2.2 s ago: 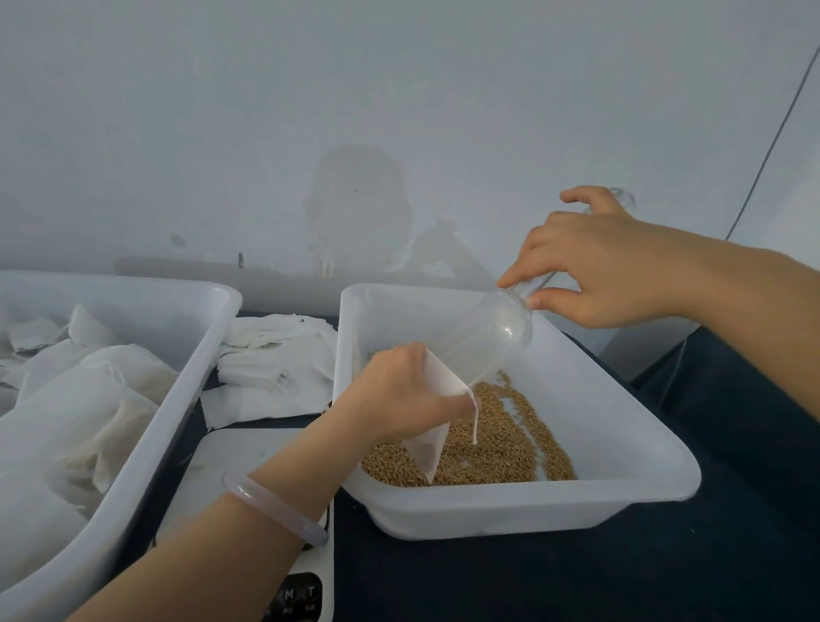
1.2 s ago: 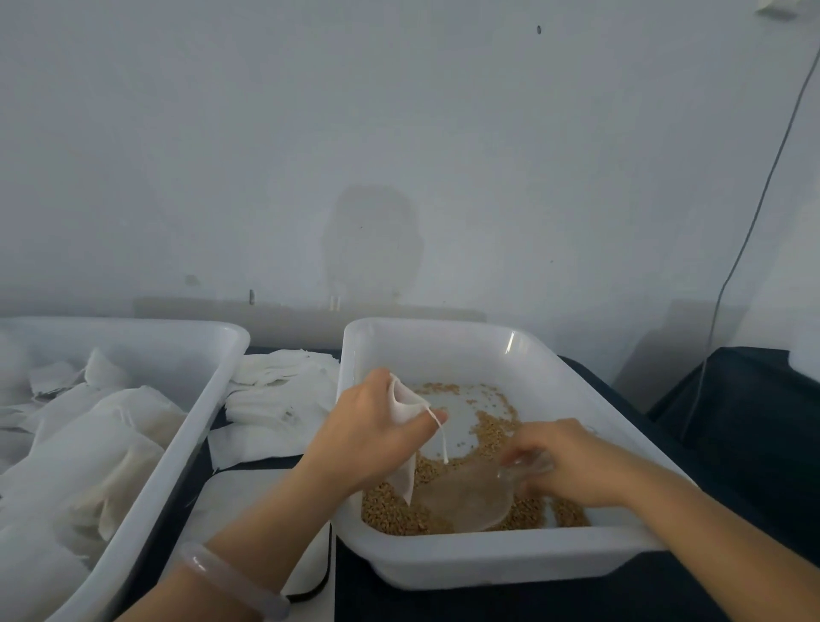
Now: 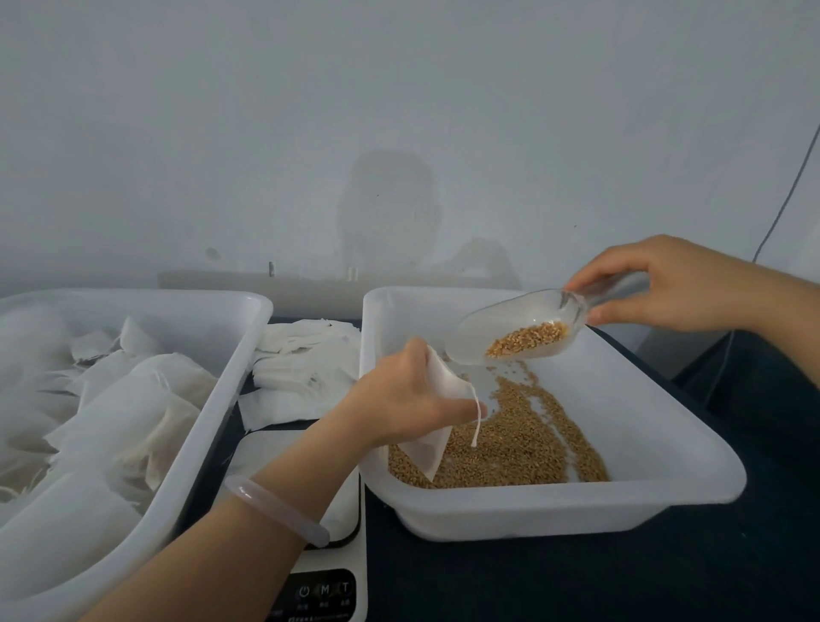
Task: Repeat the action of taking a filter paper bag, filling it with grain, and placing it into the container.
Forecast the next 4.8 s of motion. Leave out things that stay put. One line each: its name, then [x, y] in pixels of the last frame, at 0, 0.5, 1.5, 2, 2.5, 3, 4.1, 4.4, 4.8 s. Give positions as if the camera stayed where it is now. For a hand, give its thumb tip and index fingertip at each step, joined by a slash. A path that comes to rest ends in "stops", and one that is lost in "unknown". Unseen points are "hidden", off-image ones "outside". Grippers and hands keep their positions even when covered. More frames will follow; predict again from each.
clear plastic scoop: [545, 319] [528, 325] [548, 332] [521, 445] [502, 452] stops
white filter paper bag: [436, 410] [431, 416] [430, 419] [439, 398] [454, 373] [443, 336] [293, 453] stops
left hand: [484, 404]/[439, 373] [484, 406]/[440, 377] [472, 398]/[440, 380] [461, 358]/[458, 374] [469, 296]/[487, 312] [441, 387]/[442, 372] [299, 438]/[264, 444] [304, 424]/[303, 427] [291, 433]/[259, 442]
right hand: [578, 321]/[559, 294] [560, 313]/[538, 293] [587, 334]/[567, 309] [551, 440]/[532, 410] [462, 361]/[445, 353] [459, 334]/[446, 330] [298, 463]/[312, 456] [300, 444]/[305, 445] [296, 453]/[311, 452]

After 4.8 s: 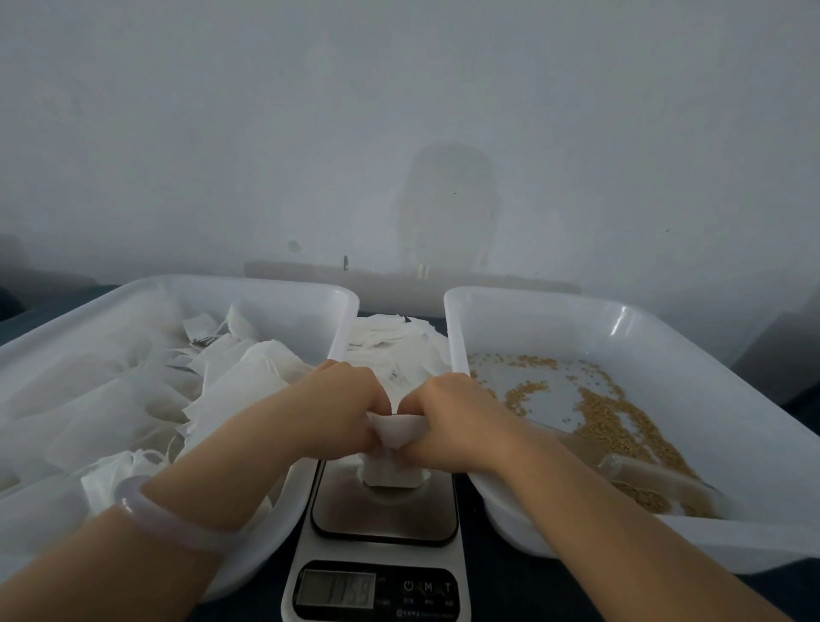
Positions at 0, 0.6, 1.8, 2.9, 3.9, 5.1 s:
white filter paper bag: [395, 449] [394, 450] [395, 449] [394, 450] [280, 351] hidden
left hand: [389, 427]/[365, 434] [399, 429]/[406, 401] [396, 447]/[409, 401] [387, 446]/[403, 405] [289, 358]/[283, 361] [265, 459]/[279, 453]
right hand: [394, 448]/[409, 449] [384, 441]/[397, 414] [378, 456]/[392, 404] [388, 451]/[393, 413] [417, 366]/[419, 353] [417, 374]/[416, 365]

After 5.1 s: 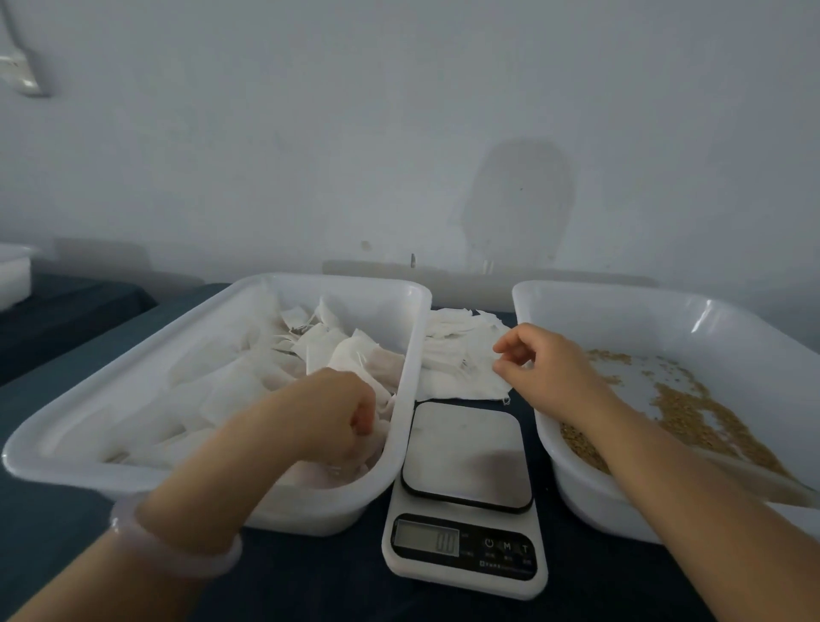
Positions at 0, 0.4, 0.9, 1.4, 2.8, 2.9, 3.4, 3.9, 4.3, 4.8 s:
white filter paper bag: hidden hidden [486, 348] [522, 346] [493, 342] [494, 337] [505, 324] [498, 327] [499, 353] [496, 344]
left hand: [366, 425]/[376, 422] [423, 326]/[437, 316] [404, 328]/[420, 310] [501, 313]/[517, 312] [511, 365]/[486, 339] [527, 370]/[497, 316] [495, 330]/[497, 312] [475, 309]/[481, 313] [521, 401]/[514, 300] [529, 368]/[495, 342]
right hand: [493, 360]/[492, 352] [467, 372]/[469, 377] [435, 358]/[431, 357] [508, 327]/[482, 328] [501, 340]/[497, 346] [512, 338]/[500, 329] [523, 330]/[504, 330] [533, 332]/[509, 334] [512, 355]/[489, 352] [583, 324]/[569, 323]

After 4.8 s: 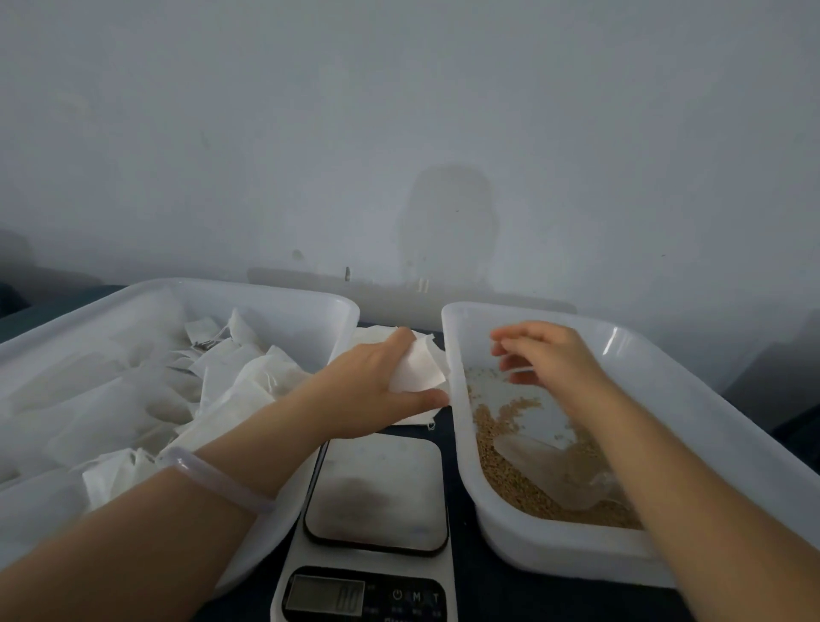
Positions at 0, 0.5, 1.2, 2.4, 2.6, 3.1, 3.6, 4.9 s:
clear plastic scoop: [584, 477] [575, 470] [557, 417] [649, 481] [673, 468] [765, 394] [758, 396] [720, 358]
white filter paper bag: [416, 369] [423, 378] [415, 380] [449, 346] [515, 341] [536, 397] [556, 414] [552, 406]
left hand: [449, 396]/[416, 367] [463, 397]/[443, 388] [455, 391]/[424, 384] [500, 364]/[471, 328] [568, 386]/[525, 324] [581, 433]/[545, 393] [613, 453]/[569, 410] [596, 412]/[579, 383]
right hand: [506, 349]/[492, 347] [623, 496]/[631, 492] [598, 439]/[591, 414] [667, 478]/[642, 441] [691, 461]/[666, 422] [762, 393]/[740, 354] [767, 379]/[731, 345] [754, 336]/[731, 306]

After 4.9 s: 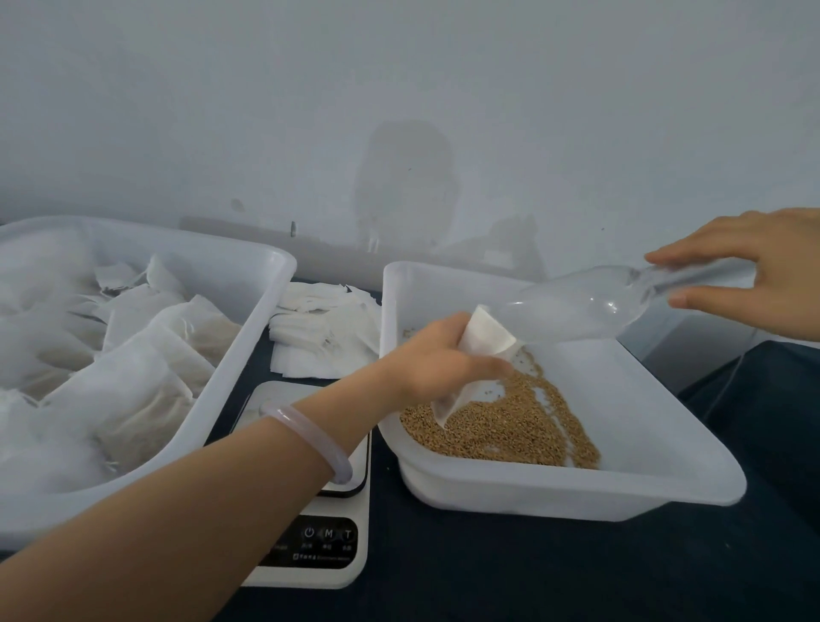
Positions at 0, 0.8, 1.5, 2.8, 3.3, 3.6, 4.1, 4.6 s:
clear plastic scoop: [609, 299] [536, 417] [608, 307] [515, 435] [609, 330] [593, 296] [580, 297] [586, 374]
white filter paper bag: [474, 357] [453, 340] [474, 362] [466, 358] [467, 359] [470, 367] [469, 372] [461, 375]
left hand: [513, 361]/[502, 336] [498, 358]/[485, 326] [517, 386]/[515, 351] [520, 372]/[504, 356] [518, 376]/[503, 356] [526, 379]/[513, 360] [526, 384]/[505, 367] [509, 360]/[493, 369]
right hand: [654, 291]/[638, 263] [563, 423]/[548, 393] [674, 310]/[633, 266] [544, 427]/[521, 400] [679, 348]/[648, 300] [642, 296]/[619, 255] [632, 293]/[605, 261] [620, 392]/[608, 359]

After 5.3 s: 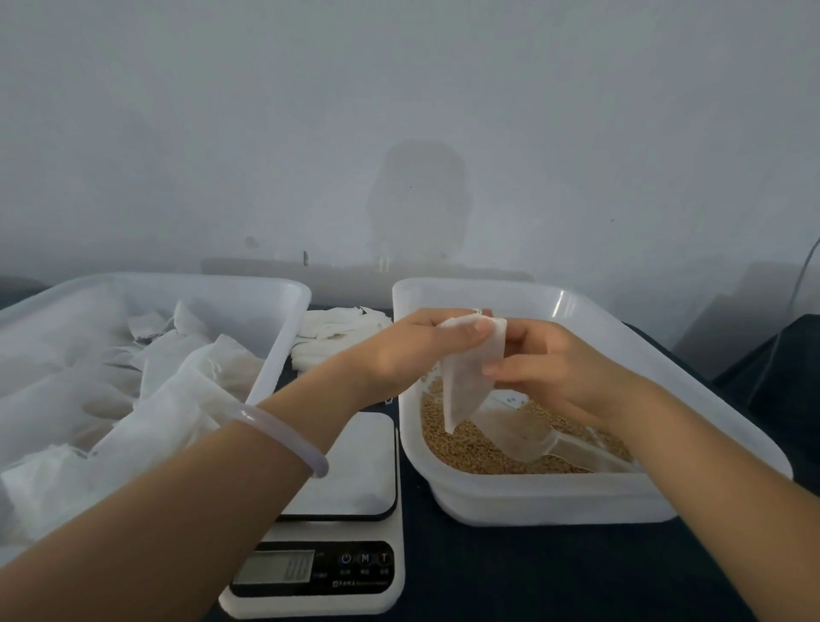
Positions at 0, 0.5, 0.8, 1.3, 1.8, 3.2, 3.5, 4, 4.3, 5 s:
white filter paper bag: [469, 368] [346, 353] [342, 408] [340, 425] stops
left hand: [492, 322]/[514, 333] [350, 392]/[325, 379] [341, 425]/[322, 410] [340, 428]/[312, 417] [342, 418]/[312, 407] [346, 421]/[348, 396] [348, 420]/[355, 390] [339, 422]/[349, 394] [338, 426]/[345, 398] [343, 436]/[335, 398]
right hand: [470, 374]/[448, 339] [333, 377]/[354, 366] [345, 407]/[386, 403] [344, 429]/[373, 420] [345, 429]/[373, 419] [327, 441]/[328, 359] [327, 441]/[328, 361] [325, 437]/[328, 361] [323, 442]/[325, 365] [336, 424]/[327, 372]

